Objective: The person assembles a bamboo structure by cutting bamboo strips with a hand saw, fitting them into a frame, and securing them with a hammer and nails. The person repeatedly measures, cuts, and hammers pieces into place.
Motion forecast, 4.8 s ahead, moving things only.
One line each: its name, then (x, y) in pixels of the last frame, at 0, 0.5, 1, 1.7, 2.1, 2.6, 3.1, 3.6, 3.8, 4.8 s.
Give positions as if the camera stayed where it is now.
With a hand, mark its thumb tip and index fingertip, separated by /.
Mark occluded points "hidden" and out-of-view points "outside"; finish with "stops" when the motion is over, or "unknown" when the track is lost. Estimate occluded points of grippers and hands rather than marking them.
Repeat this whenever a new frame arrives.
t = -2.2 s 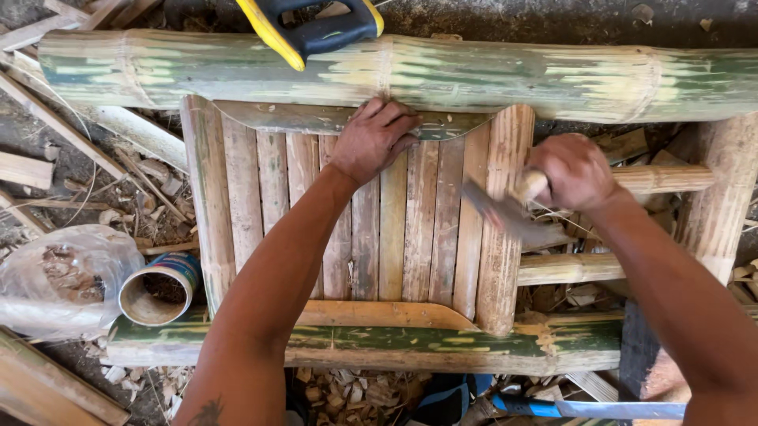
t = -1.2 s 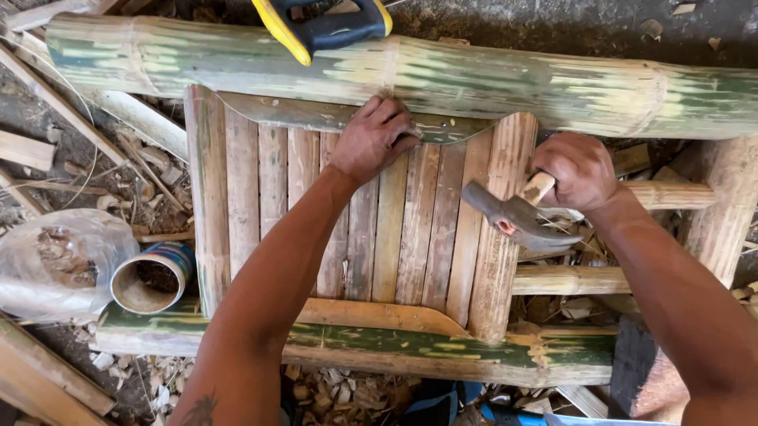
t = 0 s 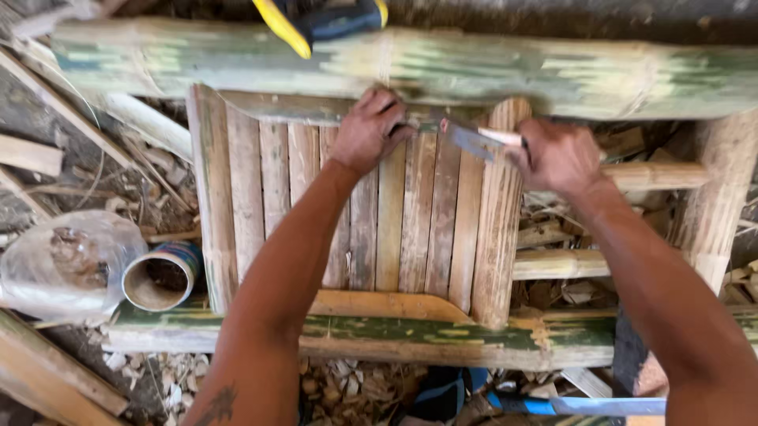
claw hammer: (488, 137) (473, 146) (313, 214) (310, 212) (357, 191) (380, 144) (362, 150) (354, 133) (353, 132) (359, 138)
left hand: (415, 132)/(406, 116) (394, 142)/(389, 125) (160, 253)/(163, 249) (167, 257)/(163, 254) (243, 187)/(240, 179) (310, 114)/(310, 105) (310, 110)/(313, 101) (312, 112)/(311, 96) (310, 109)/(306, 101) (318, 109)/(315, 94)
right hand: (521, 143)/(533, 146) (467, 169)/(472, 156) (319, 238)/(332, 235) (316, 240)/(336, 239) (356, 230)/(362, 221) (394, 180)/(401, 166) (377, 171)/(384, 160) (371, 161)/(383, 153) (364, 168)/(377, 153) (382, 168)/(391, 160)

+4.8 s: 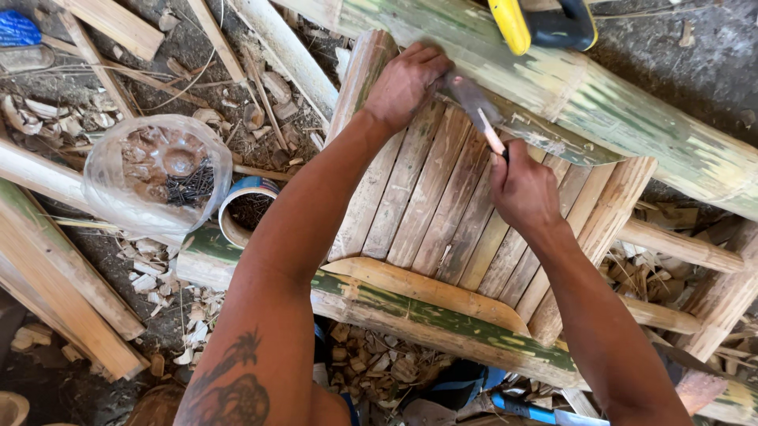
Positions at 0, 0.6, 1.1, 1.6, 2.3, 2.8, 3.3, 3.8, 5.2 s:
claw hammer: (487, 124) (487, 126) (508, 187) (488, 114) (482, 114) (489, 110) (449, 189) (443, 197) (521, 136)
left hand: (445, 79)/(451, 62) (430, 96)/(437, 75) (416, 91)/(416, 63) (416, 89)/(419, 56) (415, 90)/(414, 64) (414, 86)/(414, 58) (379, 134)/(380, 99) (210, 185)/(208, 177) (449, 71)/(450, 59)
right hand: (504, 163)/(509, 157) (499, 161)/(505, 156) (493, 169)/(508, 157) (506, 145)/(514, 136) (493, 134)/(502, 134) (493, 139)/(501, 124) (465, 219)/(478, 210) (446, 230)/(469, 219) (509, 176)/(506, 163)

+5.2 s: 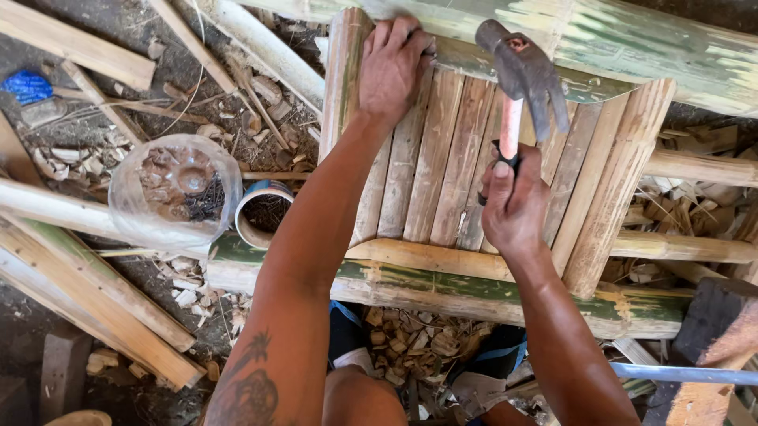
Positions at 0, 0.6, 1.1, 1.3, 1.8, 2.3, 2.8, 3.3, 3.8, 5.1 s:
claw hammer: (512, 118) (513, 114) (492, 117) (461, 176) (456, 200) stops
split green bamboo strip: (101, 310) (101, 310) (101, 310) (101, 310) (101, 310) (104, 316) (117, 299) (97, 318) (122, 322) (432, 197)
left hand: (429, 60)/(428, 47) (408, 63)/(412, 53) (386, 59)/(403, 48) (365, 154)/(369, 145) (153, 365)/(146, 355) (119, 400)/(110, 403) (169, 379)/(152, 373) (134, 396)/(109, 402) (125, 394)/(139, 366) (355, 273)/(336, 226)
right hand: (500, 164)/(498, 150) (489, 133)/(492, 122) (497, 153)/(505, 152) (483, 210)/(491, 192) (255, 356)/(250, 344) (205, 398)/(204, 380) (213, 400)/(215, 380) (248, 388)/(251, 365) (266, 378)/(271, 355) (415, 400)/(408, 338)

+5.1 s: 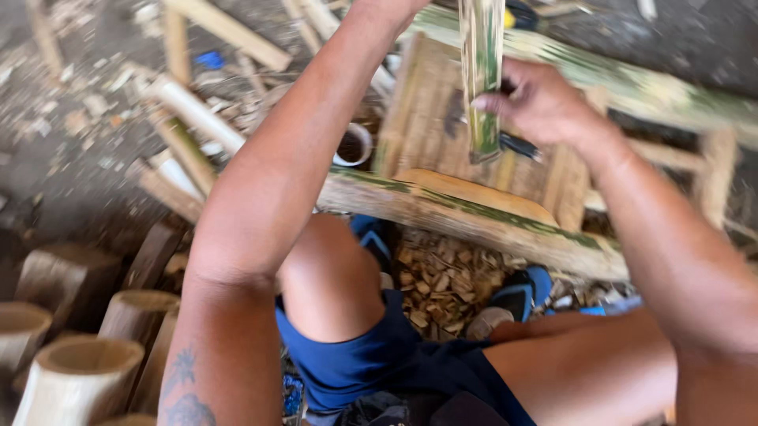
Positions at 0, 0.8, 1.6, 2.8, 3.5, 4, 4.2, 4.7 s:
blue-handled machete: (686, 306) (686, 306) (690, 251) (696, 243) (642, 211) (652, 220) (651, 221) (663, 233)
split green bamboo strip: (482, 65) (544, 167) (663, 169) (582, 109) (578, 115) (569, 109) (553, 117) (559, 121)
left hand: outside (582, 167)/(575, 147) (672, 181)/(696, 163) (642, 200)/(645, 191) (653, 209)/(650, 201) (646, 201)/(644, 192) (651, 199)/(654, 192) (637, 200)/(642, 190)
right hand: (480, 106)/(476, 84) (613, 261)/(608, 257) (631, 278)/(643, 287) (690, 285)/(713, 284) (642, 263)/(649, 268) (652, 269)/(657, 271) (646, 270)/(654, 275) (648, 276)/(648, 278)

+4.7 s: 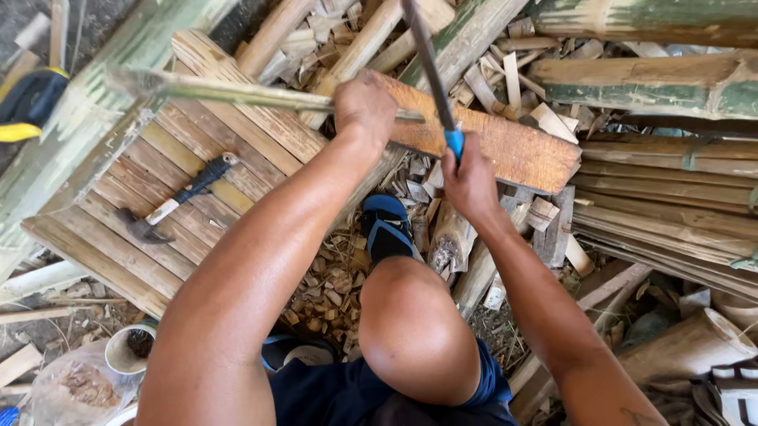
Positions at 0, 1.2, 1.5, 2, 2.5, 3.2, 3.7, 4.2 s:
blue-handled machete: (434, 73) (410, 75) (402, 89) (426, 90) (455, 92) (427, 73) (447, 82) (304, 96)
split green bamboo strip: (263, 97) (259, 83) (260, 99) (254, 86) (252, 93) (301, 191) (327, 203) (280, 137)
left hand: (363, 117)/(357, 101) (363, 119)/(358, 103) (358, 116)/(355, 106) (368, 118)/(357, 115) (365, 119)/(358, 112) (379, 135)/(371, 130) (327, 150)/(315, 145) (291, 144)/(249, 124)
right hand: (452, 154)/(455, 152) (443, 149)/(450, 146) (439, 157)/(449, 152) (443, 161)/(453, 156) (448, 161)/(458, 156) (435, 159)/(431, 168) (440, 164)/(439, 173) (364, 179)/(376, 178)

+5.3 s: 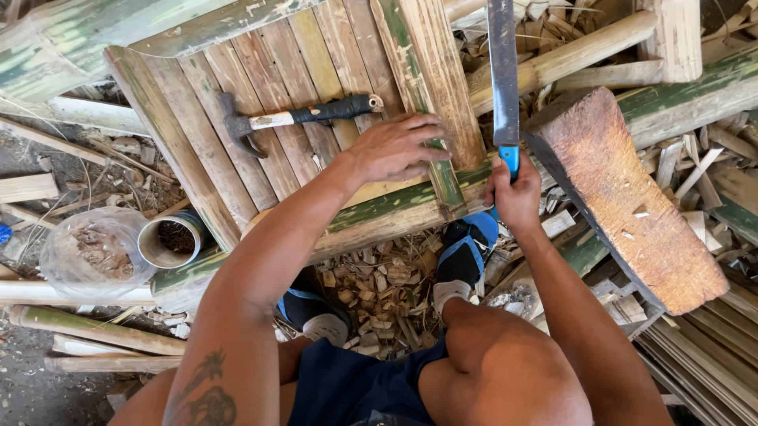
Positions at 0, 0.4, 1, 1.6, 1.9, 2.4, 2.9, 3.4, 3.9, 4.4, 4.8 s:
blue-handled machete: (505, 77) (511, 74) (505, 79) (511, 78) (511, 85) (519, 83) (542, 88) (574, 71) (571, 52) (670, 68) (718, 75)
split green bamboo strip: (417, 95) (422, 85) (412, 104) (405, 99) (406, 100) (410, 95) (397, 94) (443, 152) (483, 134) (596, 128) (635, 123)
left hand: (421, 170)/(447, 155) (433, 162)/(458, 148) (430, 161)/(451, 167) (414, 163)/(443, 162) (410, 161)/(441, 161) (417, 185)/(444, 157) (410, 180)/(437, 154) (560, 142)/(548, 89) (463, 131)/(497, 97) (507, 212)/(510, 177) (530, 203)/(522, 175)
right hand: (496, 157)/(495, 164) (497, 146)/(495, 158) (491, 160)/(491, 169) (493, 160)/(493, 168) (492, 158)/(492, 167) (494, 158)/(492, 166) (520, 184)/(526, 178) (550, 176)/(575, 159) (562, 163)/(584, 154) (607, 161)/(624, 162) (630, 153)/(657, 146)

